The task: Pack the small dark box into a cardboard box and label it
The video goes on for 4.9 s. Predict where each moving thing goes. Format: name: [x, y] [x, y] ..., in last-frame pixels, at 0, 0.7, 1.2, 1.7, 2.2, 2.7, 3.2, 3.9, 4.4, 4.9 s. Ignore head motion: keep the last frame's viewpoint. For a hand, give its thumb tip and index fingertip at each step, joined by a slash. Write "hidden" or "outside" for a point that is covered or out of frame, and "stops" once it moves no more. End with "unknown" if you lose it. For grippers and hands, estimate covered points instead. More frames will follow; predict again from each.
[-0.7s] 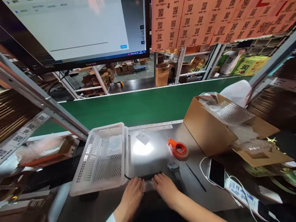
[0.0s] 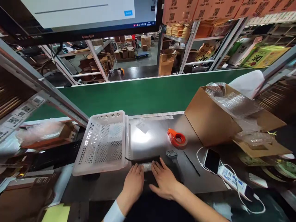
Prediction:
small brown cardboard box: [147, 171] [147, 171] [147, 167] [148, 167] [148, 170] [146, 177] [147, 176] [149, 178] [146, 175] [143, 178]
white Chanel paper bag: [145, 162] [145, 161] [146, 158] [146, 159] [146, 162] [145, 170] [146, 169] [148, 170] [146, 166] [142, 172]
small bubble-wrapped box: [147, 167] [146, 166] [147, 163] [148, 165] [148, 168] [145, 174] [146, 173] [147, 173] [147, 173] [142, 177]
left hand: [139, 174]/[142, 166] [140, 182]/[143, 168] [139, 179]/[142, 159] [137, 174]/[143, 160] [137, 177]/[143, 162] [130, 172]/[130, 166] [142, 171]/[138, 162] [142, 171]/[136, 163] [128, 174]/[129, 170] [133, 177]/[134, 165]
right hand: [148, 186]/[150, 166] [154, 185]/[151, 165] [154, 176]/[150, 158] [156, 174]/[150, 160] [156, 169]/[150, 164] [161, 178]/[152, 169] [156, 184]/[152, 171] [156, 173]/[158, 160] [158, 168]/[155, 163] [150, 178]/[148, 177]

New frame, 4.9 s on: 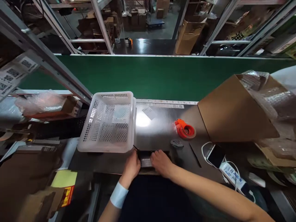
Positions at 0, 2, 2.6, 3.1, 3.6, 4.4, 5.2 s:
white Chanel paper bag: [146, 157] [150, 159] [148, 161] [149, 163] [162, 159] [161, 160] [165, 164]
small bubble-wrapped box: [147, 162] [159, 132] stops
left hand: [137, 160]/[138, 149] [137, 159]/[145, 152] [133, 160]/[140, 153] [134, 161]/[138, 151] [137, 159]/[136, 145] [152, 173]/[155, 175] [148, 181]/[159, 157]
right hand: [155, 164]/[153, 162] [159, 160]/[153, 154] [157, 164]/[155, 164] [159, 164]/[155, 161] [194, 174]/[185, 168] [166, 142]/[165, 141] [172, 145]/[169, 143]

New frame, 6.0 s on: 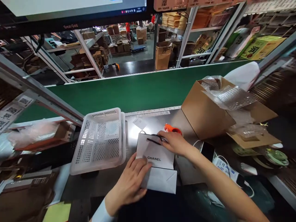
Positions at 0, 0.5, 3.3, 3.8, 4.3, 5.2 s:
white Chanel paper bag: [156, 163] [155, 153] [158, 166] [155, 166] [159, 164] [159, 168]
left hand: [144, 187]/[152, 165] [148, 172]/[149, 151] [161, 174]/[153, 170] [150, 173]/[150, 175] [153, 165]/[153, 163] [154, 172]/[153, 165]
right hand: [159, 140]/[157, 139] [155, 136]/[153, 139] [164, 177]/[164, 177] unknown

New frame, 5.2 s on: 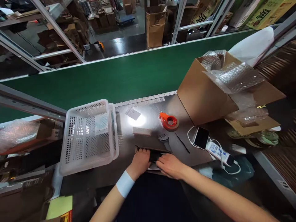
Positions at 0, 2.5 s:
white Chanel paper bag: [154, 159] [146, 159]
left hand: [149, 163]/[148, 156] [137, 165]/[137, 155]
right hand: [161, 171]/[160, 166] [150, 164]/[146, 153]

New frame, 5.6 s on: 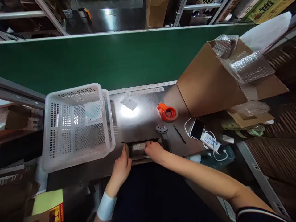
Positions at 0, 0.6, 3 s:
left hand: [126, 158]/[123, 146] [126, 141]/[126, 139] unknown
right hand: [149, 150]/[147, 151] [159, 145]/[154, 135] [158, 146]/[153, 137]

